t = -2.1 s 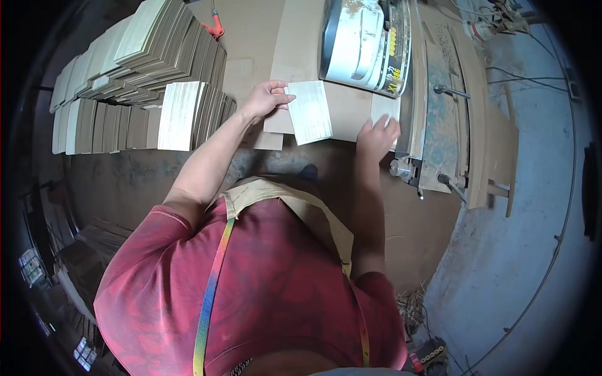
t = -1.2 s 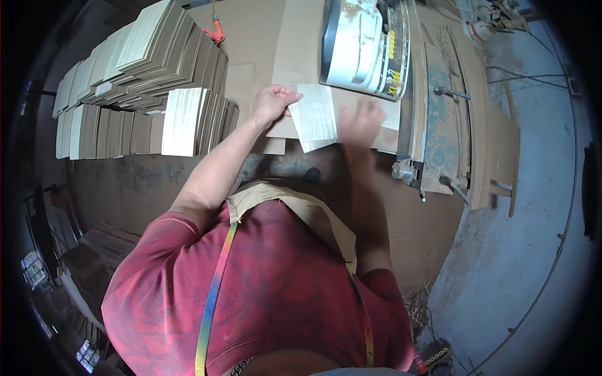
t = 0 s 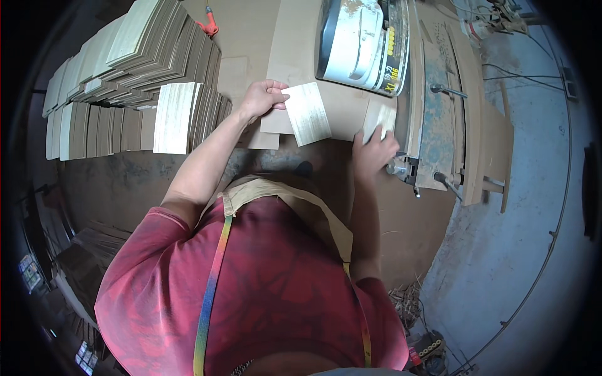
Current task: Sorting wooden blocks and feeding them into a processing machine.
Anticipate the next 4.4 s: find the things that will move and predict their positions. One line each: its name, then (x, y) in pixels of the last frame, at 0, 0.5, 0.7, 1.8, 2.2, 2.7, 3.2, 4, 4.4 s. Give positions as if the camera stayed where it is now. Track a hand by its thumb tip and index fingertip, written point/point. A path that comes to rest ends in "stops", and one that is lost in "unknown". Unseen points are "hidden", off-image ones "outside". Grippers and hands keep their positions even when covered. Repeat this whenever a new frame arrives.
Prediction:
small bunch of pale wooden boards: (307, 113) (328, 121) (374, 129) hidden hidden hidden hidden hidden hidden
thick stack of pale wooden boards: (176, 118) (176, 118) (176, 118) (211, 113) (210, 100) (271, 110) (294, 108) stops
thin pale wooden board: (379, 123) (386, 100) hidden hidden hidden hidden hidden hidden hidden
thin pale wooden board: hidden hidden hidden hidden hidden hidden (312, 94) (356, 109) (375, 101)
left hand: (287, 94)/(285, 94) (314, 108)/(313, 105) (325, 121)/(325, 120) (232, 103)/(232, 104) (230, 93)/(228, 95) (263, 89)/(260, 74) (301, 85)/(300, 70) (282, 83)/(290, 70) (284, 83)/(288, 70)
right hand: (363, 131)/(378, 123) (316, 140)/(333, 123) (354, 140)/(369, 128) (241, 112)/(249, 112) (237, 100)/(245, 93) (294, 105)/(297, 96) (314, 115)/(330, 98) (347, 131)/(359, 121) (361, 108)/(373, 104)

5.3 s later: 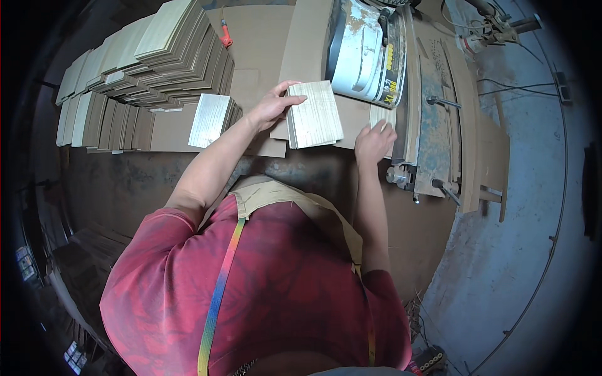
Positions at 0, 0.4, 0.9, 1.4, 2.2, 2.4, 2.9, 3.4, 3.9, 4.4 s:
thin pale wooden board: (382, 122) (385, 110) hidden hidden hidden hidden hidden hidden hidden hidden
thin pale wooden board: (318, 112) (336, 115) (380, 121) hidden hidden hidden hidden hidden hidden hidden
thin pale wooden board: hidden hidden hidden (328, 112) (382, 121) (386, 113) hidden hidden hidden hidden
thin pale wooden board: hidden hidden hidden hidden (321, 114) (325, 109) (379, 138) (387, 114) hidden hidden
thin pale wooden board: hidden hidden hidden hidden hidden hidden (318, 116) (327, 112) (380, 133) (386, 114)
thin pale wooden board: hidden hidden hidden hidden hidden hidden hidden hidden (319, 117) (331, 114)
left hand: (303, 96)/(306, 88) (311, 97)/(309, 86) (304, 100)/(301, 87) (316, 100)/(310, 87) (308, 101)/(307, 87) (312, 99)/(310, 87) (303, 105)/(306, 92) (313, 101)/(312, 87) (303, 99)/(305, 90) (312, 99)/(308, 90)
right hand: (369, 125)/(383, 120) (325, 132)/(343, 116) (365, 132)/(378, 128) (356, 113)/(367, 104) (354, 116)/(371, 110) (312, 124)/(333, 108) (364, 149)/(382, 145) (317, 124)/(337, 110) (368, 144)/(384, 139) (314, 130)/(338, 113)

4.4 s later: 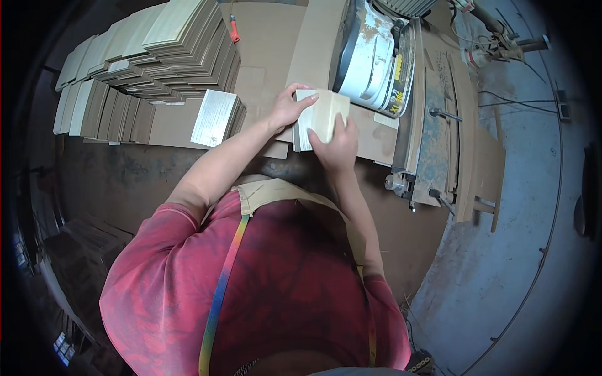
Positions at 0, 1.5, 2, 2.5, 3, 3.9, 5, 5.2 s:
thin pale wooden board: hidden (321, 116) (378, 139) (386, 120) hidden hidden hidden hidden
thin pale wooden board: hidden hidden (311, 120) (323, 114) (316, 117) (382, 120) hidden hidden
thin pale wooden board: hidden hidden hidden hidden hidden (322, 116) (313, 119) (334, 125)
left hand: (313, 100)/(308, 92) (305, 102)/(303, 96) (301, 104)/(304, 96) (306, 101)/(307, 94) (290, 83)/(308, 92) (305, 107)/(299, 96) (297, 90)/(307, 92) (294, 94)/(304, 92)
right hand: (313, 132)/(337, 116) (331, 121)/(347, 111) (362, 149)/(378, 141) (308, 128)/(324, 113) (305, 135)/(319, 117) (306, 126)/(328, 112) (299, 134)/(318, 116) (319, 141)/(339, 126)

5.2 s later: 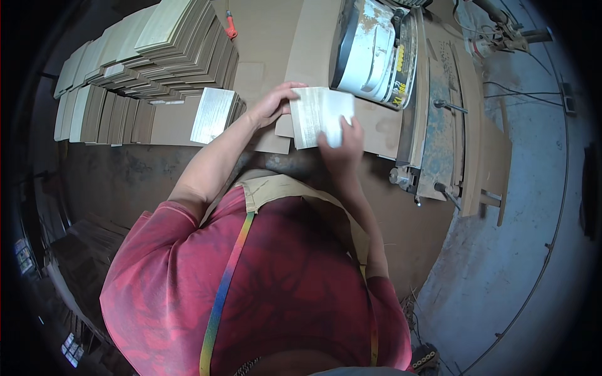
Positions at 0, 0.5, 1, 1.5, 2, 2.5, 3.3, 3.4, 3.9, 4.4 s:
thin pale wooden board: (338, 118) (385, 121) hidden hidden hidden hidden hidden hidden hidden hidden
thin pale wooden board: hidden (314, 110) (381, 134) (388, 114) hidden hidden hidden hidden hidden hidden
thin pale wooden board: hidden hidden (309, 120) (322, 112) (385, 124) (387, 127) hidden hidden hidden hidden
thin pale wooden board: hidden hidden hidden hidden (315, 115) (364, 149) (384, 124) (386, 121) hidden hidden
thin pale wooden board: hidden hidden hidden hidden hidden hidden hidden (316, 114) (336, 123) (385, 120)
left hand: (296, 87)/(306, 85) (298, 96)/(296, 85) (296, 108)/(299, 95) (304, 102)/(301, 90) (298, 101)/(298, 95) (298, 104)/(299, 95) (297, 102)/(299, 90) (302, 100)/(303, 88) stops
right hand: (322, 135)/(343, 118) (360, 110)/(374, 104) (361, 150)/(380, 142) (305, 127)/(326, 109) (367, 123)/(384, 117) (345, 163)/(365, 149) (371, 134)/(384, 126) (372, 121)/(385, 114) (322, 137)/(343, 121) (366, 110)/(380, 105)

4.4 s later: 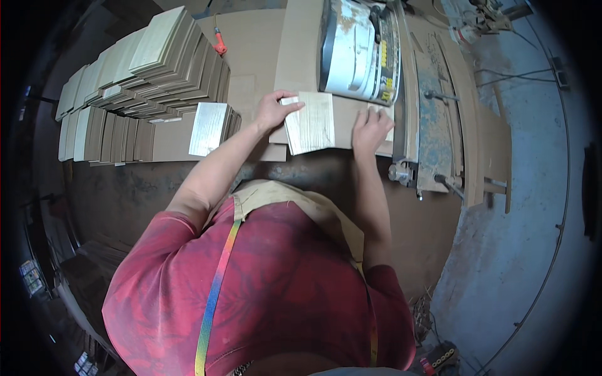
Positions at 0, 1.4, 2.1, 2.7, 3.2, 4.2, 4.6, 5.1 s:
thin pale wooden board: (316, 118) (383, 125) (384, 121) hidden hidden hidden hidden hidden
thin pale wooden board: hidden (309, 121) (371, 152) (383, 123) (386, 107) hidden hidden hidden
thin pale wooden board: hidden hidden hidden (309, 120) (326, 123) hidden hidden hidden
thin pale wooden board: hidden hidden hidden hidden hidden (366, 139) (383, 119) hidden
thin pale wooden board: hidden hidden hidden hidden hidden hidden (310, 119) (383, 136)
right hand: (362, 113)/(375, 106) (369, 135)/(383, 127) (358, 165)/(375, 154) (367, 128)/(383, 120) (317, 138)/(332, 123) (351, 151)/(368, 139) (342, 117)/(355, 106) (366, 151)/(381, 142)

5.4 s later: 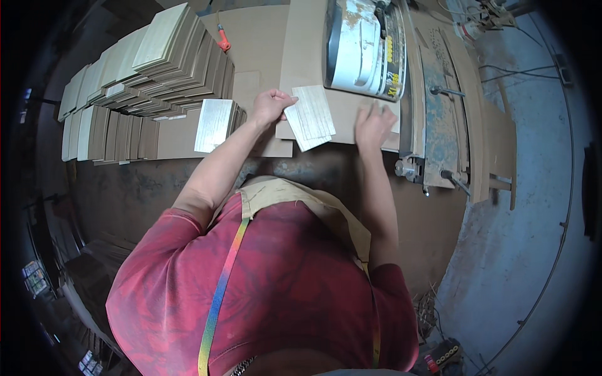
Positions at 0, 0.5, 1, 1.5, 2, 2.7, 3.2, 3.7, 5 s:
thick stack of pale wooden boards: (310, 117) (311, 123) (310, 119) (312, 117) (314, 119) (384, 131) (399, 120) hidden hidden
thick stack of pale wooden boards: (215, 125) (215, 125) (215, 125) (215, 125) (215, 125) (215, 125) (215, 125) (246, 122) (309, 112)
thin pale wooden board: (314, 112) (372, 141) (388, 110) hidden hidden hidden hidden hidden hidden
thin pale wooden board: hidden hidden (315, 115) (321, 119) (388, 117) hidden hidden hidden hidden
left hand: (293, 102)/(289, 103) (294, 104)/(291, 106) (296, 101)/(289, 104) (302, 102)/(291, 105) (294, 103)/(292, 103) (312, 113)/(312, 114) (219, 115)/(217, 116) (258, 129)/(254, 136) (307, 104)/(303, 87)
right hand: (362, 111)/(377, 102) (360, 156)/(379, 143) (313, 125)/(327, 109) (311, 136)/(324, 114) (376, 117)/(388, 110) (366, 145)/(386, 136) (379, 114)/(387, 107) (266, 143)/(273, 145) (330, 118)/(345, 105)

